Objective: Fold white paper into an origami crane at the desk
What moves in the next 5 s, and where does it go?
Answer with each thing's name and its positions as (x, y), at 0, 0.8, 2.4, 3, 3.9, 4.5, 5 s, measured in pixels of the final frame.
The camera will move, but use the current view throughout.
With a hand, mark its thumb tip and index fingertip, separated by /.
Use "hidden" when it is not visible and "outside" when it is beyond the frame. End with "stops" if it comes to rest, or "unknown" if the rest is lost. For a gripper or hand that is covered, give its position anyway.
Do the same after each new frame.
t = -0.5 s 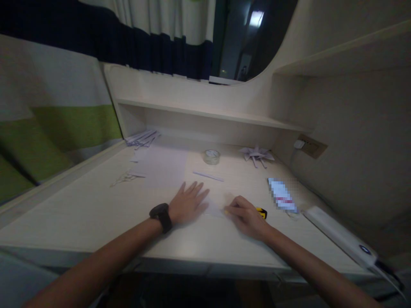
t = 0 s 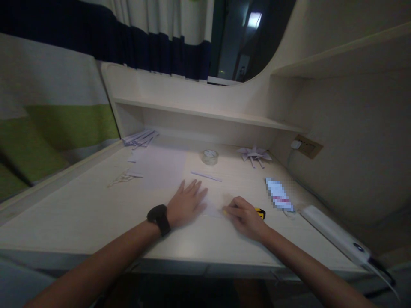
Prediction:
yellow utility knife: (244, 212) (246, 216) (252, 215) (254, 213) (257, 212) (257, 213) (254, 215)
left hand: (207, 205)/(210, 191) (213, 211)/(218, 200) (213, 211)/(217, 197) (195, 210)/(198, 211) (198, 192)/(193, 202) (220, 220)/(219, 188) (219, 209)/(219, 192)
right hand: (230, 214)/(223, 213) (229, 216)/(224, 215) (238, 217)/(233, 217) (236, 212)/(232, 210) (239, 204)/(237, 206) (239, 206)/(237, 204) (235, 211)/(231, 208)

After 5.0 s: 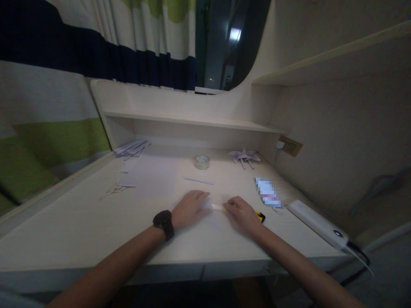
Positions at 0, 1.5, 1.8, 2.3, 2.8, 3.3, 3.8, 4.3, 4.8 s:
yellow utility knife: (244, 213) (238, 215) (237, 215) (237, 214) (236, 213) (238, 213) (242, 215) (249, 212) (247, 202)
white paper folded into a triangle: (205, 208) (204, 209) (203, 210) (204, 209) (203, 209) (203, 210) (203, 210) (195, 205) (196, 202)
left hand: (211, 211)/(211, 194) (205, 209)/(202, 194) (203, 209)/(200, 193) (204, 210)/(200, 194) (204, 211)/(201, 195) (204, 211)/(201, 194) (203, 211)/(201, 194) (183, 188)/(182, 184) (206, 203)/(207, 190)
right hand: (227, 211)/(223, 209) (219, 222)/(214, 218) (219, 221)/(214, 215) (220, 215)/(216, 214) (220, 216)/(217, 215) (222, 216)/(218, 216) (227, 221)/(222, 220) (235, 217)/(232, 216) (233, 200)/(230, 199)

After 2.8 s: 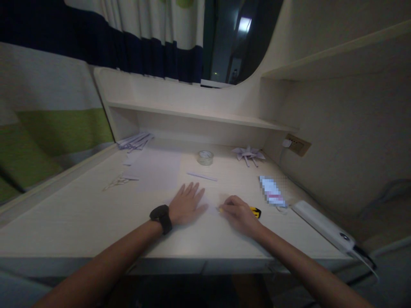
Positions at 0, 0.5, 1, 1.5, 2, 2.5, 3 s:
yellow utility knife: (240, 210) (241, 211) (246, 213) (253, 211) (252, 200) (242, 184) (250, 191)
white paper folded into a triangle: (206, 205) (206, 206) (206, 206) (198, 201) (200, 198) (198, 203) (199, 203)
left hand: (207, 207)/(204, 190) (207, 207)/(205, 190) (206, 207)/(204, 190) (186, 183)/(185, 179) (210, 199)/(211, 187) (211, 198)/(204, 203) (217, 199)/(212, 204)
right hand: (223, 213)/(220, 212) (225, 213)/(221, 213) (230, 218)/(225, 217) (239, 214)/(236, 213) (237, 198)/(233, 196) (226, 197)/(220, 192) (229, 191)/(224, 189)

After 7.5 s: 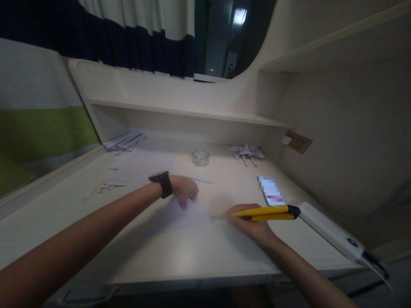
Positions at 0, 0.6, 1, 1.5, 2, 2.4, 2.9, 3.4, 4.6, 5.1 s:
yellow utility knife: (261, 214) (261, 215) (264, 222) (264, 223) (265, 224) (266, 224) (266, 224) (271, 230) (282, 218) (277, 217)
white paper folded into a triangle: (191, 212) (193, 212) (192, 213) (191, 213) (189, 213) (189, 214) (189, 215) (189, 215) (193, 214) (194, 223)
left hand: (183, 208)/(191, 203) (207, 217)/(209, 218) (208, 218)/(207, 218) (207, 215)/(207, 218) (206, 217)/(208, 220) (206, 216)/(208, 220) (207, 216)/(209, 220) (209, 219)/(212, 222) (198, 208)/(199, 195) unknown
right hand: (229, 217)/(227, 219) (228, 219)/(226, 220) (229, 221)/(225, 224) (229, 222)/(226, 225) (229, 222)/(226, 225) (229, 222)/(226, 224) (230, 221)/(227, 224) (231, 226)/(226, 225) (246, 206)/(245, 206) (239, 211)/(239, 210)

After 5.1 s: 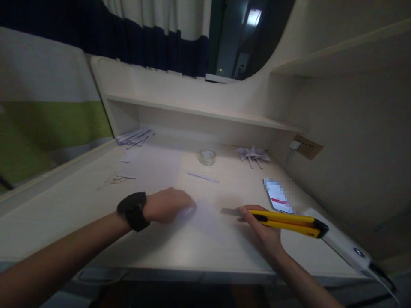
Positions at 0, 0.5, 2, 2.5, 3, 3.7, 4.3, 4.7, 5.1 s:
yellow utility knife: (281, 221) (268, 221) (270, 231) (275, 234) (278, 232) (274, 238) (274, 239) (274, 239) (276, 243)
white paper folded into a triangle: (198, 219) (199, 230) (203, 212) (204, 213) (208, 210) stops
right hand: (243, 211)/(243, 210) (233, 222)/(231, 220) (232, 226)/(229, 227) (236, 227)/(233, 229) (237, 224)/(233, 225) (236, 227)/(230, 231) (234, 228)/(230, 232) (235, 229)/(229, 232) (233, 231)/(229, 236)

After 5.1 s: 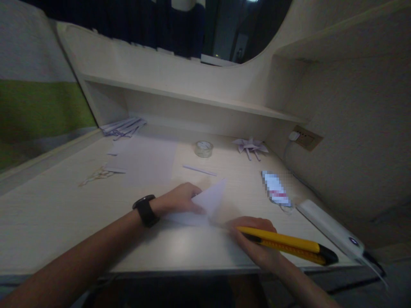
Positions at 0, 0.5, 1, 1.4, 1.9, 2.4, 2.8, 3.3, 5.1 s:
yellow utility knife: (279, 240) (280, 242) (279, 241) (279, 240) (279, 240) (279, 240) (279, 241) hidden (278, 232)
left hand: (205, 213)/(204, 208) (201, 220)/(208, 209) (203, 220)/(209, 209) (203, 220)/(210, 209) (204, 223)/(210, 209) (204, 221)/(211, 207) (203, 221)/(210, 208) (204, 221)/(210, 209) (204, 217)/(208, 208)

